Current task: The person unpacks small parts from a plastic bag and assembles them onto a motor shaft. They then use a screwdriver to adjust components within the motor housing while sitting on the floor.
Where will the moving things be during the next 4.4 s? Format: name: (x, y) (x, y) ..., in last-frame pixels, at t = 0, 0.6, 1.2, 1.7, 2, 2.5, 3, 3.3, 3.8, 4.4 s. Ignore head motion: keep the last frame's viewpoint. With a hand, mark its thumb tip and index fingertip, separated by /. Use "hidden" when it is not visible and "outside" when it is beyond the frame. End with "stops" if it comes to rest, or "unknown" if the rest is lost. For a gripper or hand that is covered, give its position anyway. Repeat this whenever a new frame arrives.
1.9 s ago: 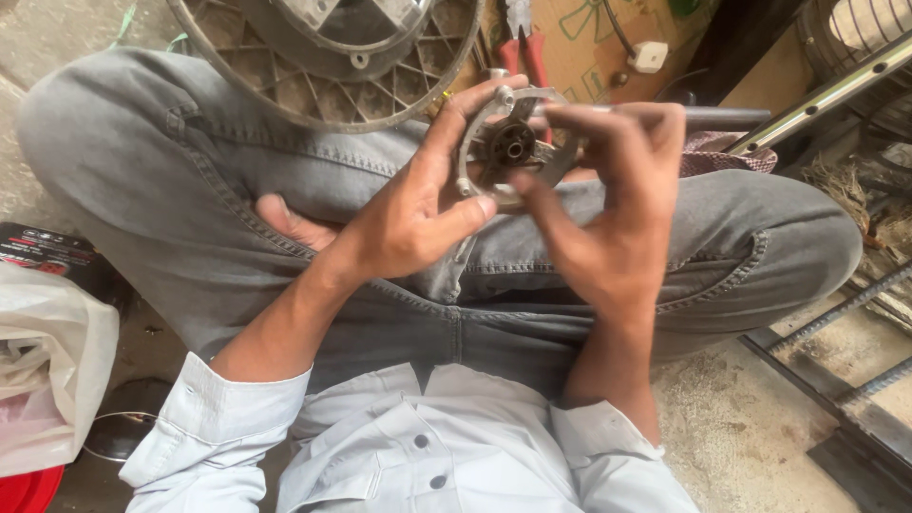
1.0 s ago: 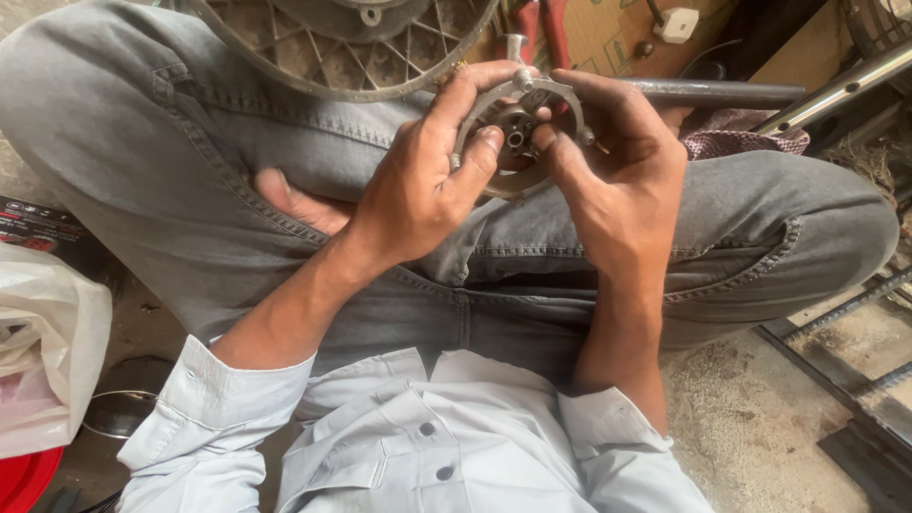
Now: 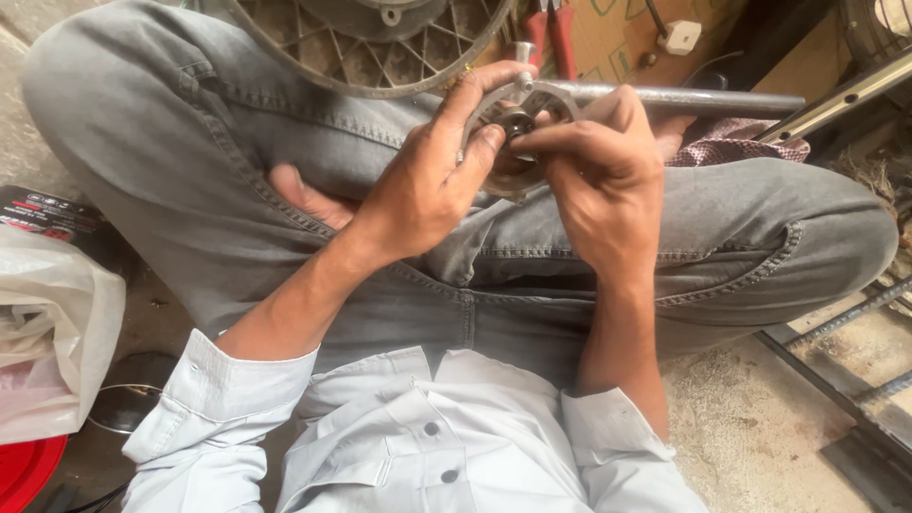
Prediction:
round metal motor end bracket: (516, 131) (529, 120) (528, 116) (534, 115) (536, 85) (523, 107) (516, 99) (516, 98) (519, 93) (533, 92)
small metal screw: hidden hidden outside outside (363, 31) (547, 104) (531, 90) (529, 84) (525, 83) hidden
left hand: (496, 133)/(519, 67) (504, 134)/(525, 77) (502, 109)/(516, 47) (507, 108)/(519, 42) (504, 112)/(520, 56) (500, 100)/(514, 49) (501, 98)/(509, 32) (504, 101)/(508, 34) (503, 115)/(509, 35) (513, 102)/(514, 19)
right hand: (544, 147)/(527, 141) (548, 143)/(549, 123) outside outside (219, 272)/(172, 266) (562, 117)/(579, 93) (539, 110)/(551, 89) (536, 110)/(543, 88) (534, 100)/(541, 82) (554, 65)/(567, 88)

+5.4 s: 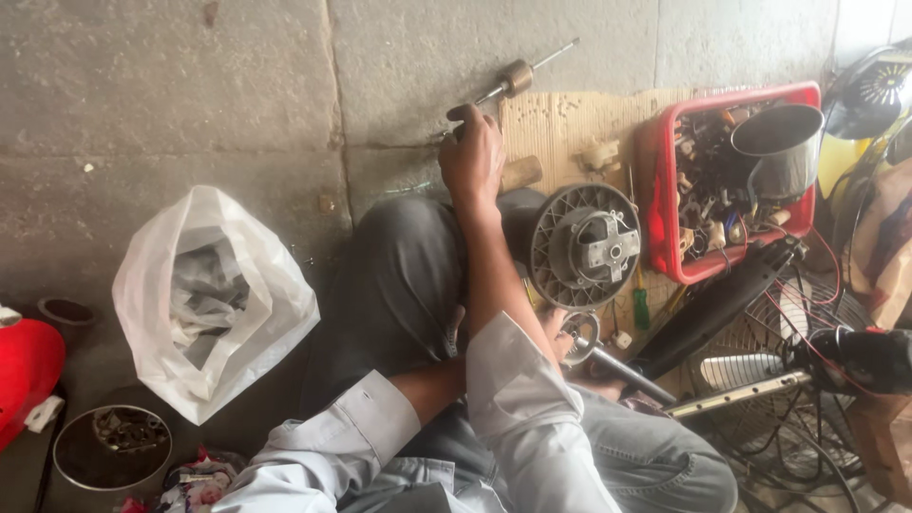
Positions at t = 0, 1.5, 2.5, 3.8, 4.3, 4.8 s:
round metal motor end bracket: (577, 338) (587, 316) (584, 319) (580, 320) (587, 327) (580, 328)
small metal screw: (445, 134) (595, 336) (588, 327) (609, 333) hidden hidden
left hand: (562, 337)/(567, 305) (576, 333)/(589, 321) (574, 342)/(594, 315) (562, 342)/(582, 323) (574, 347)/(593, 319) (567, 346)/(583, 312)
right hand: (452, 118)/(450, 92) (609, 348)/(604, 336) (588, 333)/(593, 329) (621, 338)/(625, 332) outside outside

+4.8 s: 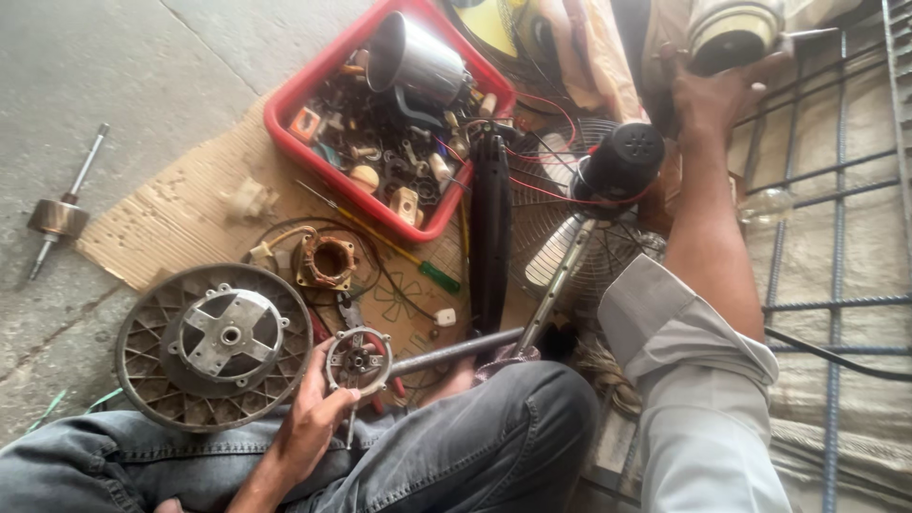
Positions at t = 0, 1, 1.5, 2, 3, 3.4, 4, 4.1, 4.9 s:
round metal motor end bracket: (359, 362) (338, 385) hidden hidden (366, 371) stops
steel mixer jar with cream base: (732, 29) (425, 336) (422, 344) (418, 347) (518, 305) (515, 282) (522, 271) (521, 272) (468, 299)
right hand: (667, 45)/(820, 32) (395, 392)/(467, 297) (398, 406)/(464, 305) (397, 415)/(460, 309) (481, 312)/(455, 319) (494, 292)/(447, 299) (507, 278)/(453, 287) (505, 278)/(452, 288) (528, 295)/(492, 269)

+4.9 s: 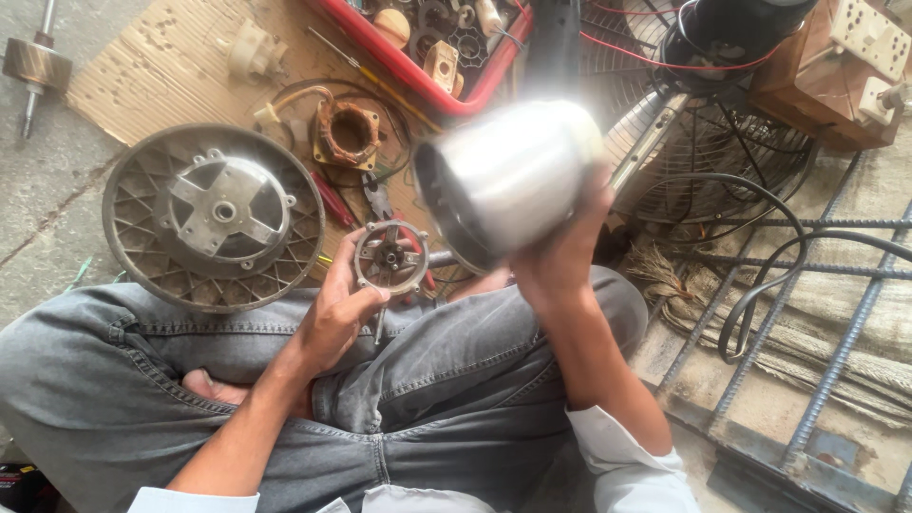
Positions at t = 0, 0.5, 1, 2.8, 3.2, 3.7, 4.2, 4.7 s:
round metal motor end bracket: (390, 258) (392, 256) (386, 253) (390, 249) (385, 247) stops
steel mixer jar with cream base: (510, 178) (540, 127) outside hidden hidden hidden hidden hidden
left hand: (381, 293)/(390, 228) (383, 287)/(390, 228) (380, 286)/(389, 229) (383, 286)/(386, 222) (376, 289)/(380, 219) (382, 279)/(389, 223) (391, 285)/(377, 208) (395, 283)/(371, 210)
right hand: (589, 176)/(545, 142) (508, 167)/(619, 109) outside outside (445, 190)/(463, 181) (391, 254)/(379, 235) (375, 253)/(379, 238) (373, 258)/(365, 244)

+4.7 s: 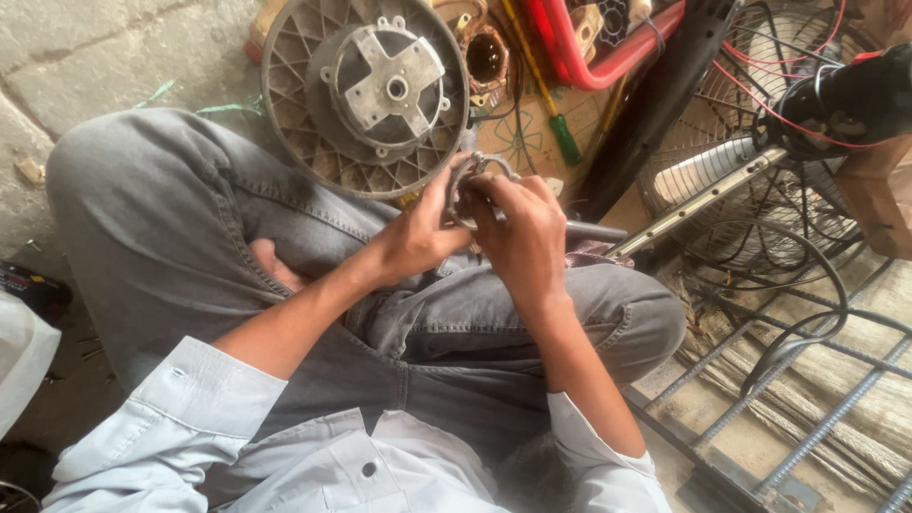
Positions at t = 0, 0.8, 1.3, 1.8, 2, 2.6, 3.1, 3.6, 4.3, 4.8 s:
round metal motor end bracket: (476, 190) (473, 191) (474, 189) (472, 187) (471, 188) (473, 187) (471, 186) (462, 182) (459, 170) (455, 167)
screwdriver with green handle and yellow shaft: (544, 88) (544, 88) (544, 88) (544, 88) (544, 88) (544, 88) (544, 88) (529, 63) (715, 286) (632, 295)
left hand: (473, 229)/(470, 150) (465, 232)/(475, 155) (464, 230)/(479, 155) (461, 229)/(464, 151) (461, 233)/(465, 155) (462, 230)/(470, 150) (460, 224)/(460, 160) (467, 194)/(466, 176) (461, 191)/(456, 186) (460, 187)/(454, 175)
right hand: (471, 198)/(472, 182) (468, 200)/(472, 184) (467, 195)/(477, 180) (468, 196)/(473, 178) (463, 195)/(476, 177) (487, 183)/(496, 178) (509, 163)/(530, 169) (551, 135)/(558, 114) (811, 325)/outside (726, 329)/(822, 398)

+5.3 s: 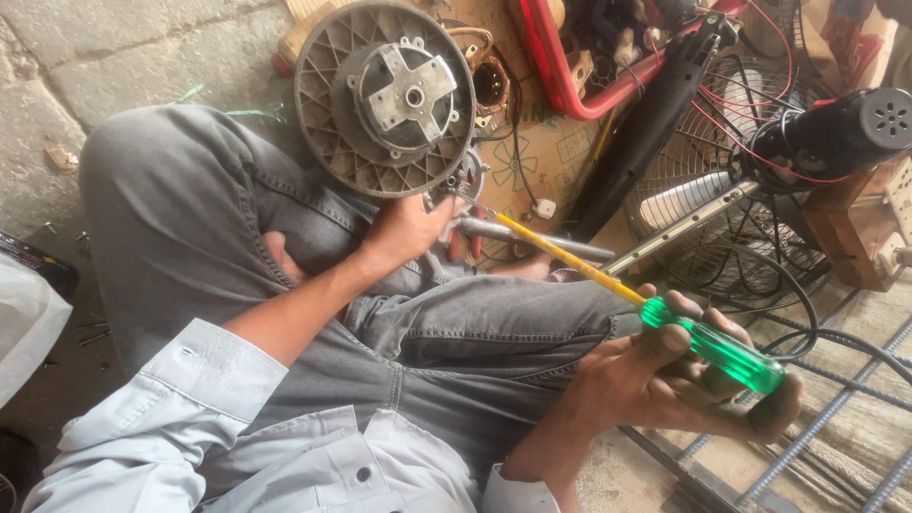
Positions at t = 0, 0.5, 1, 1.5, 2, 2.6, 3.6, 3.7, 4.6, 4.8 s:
screwdriver with green handle and yellow shaft: (613, 285) (609, 276) (722, 254) (661, 171) outside outside (624, 286) (622, 287) (607, 291) (604, 296)
hammer with steel pipe handle: (530, 239) (530, 239) (530, 239) (515, 233) outside outside hidden hidden hidden hidden
left hand: (459, 199)/(456, 196) (459, 200)/(455, 187) (456, 200)/(455, 198) (452, 197)/(446, 174) (455, 199)/(452, 178) (455, 200)/(455, 199) (452, 197)/(453, 187) (451, 197)/(453, 188) stops
right hand: (691, 318)/(781, 381) (676, 299)/(791, 343) (588, 227)/(595, 201) (564, 230)/(551, 222) outside outside (664, 294)/(770, 363) (657, 292)/(760, 362) (649, 301)/(754, 375) (641, 304)/(754, 380)

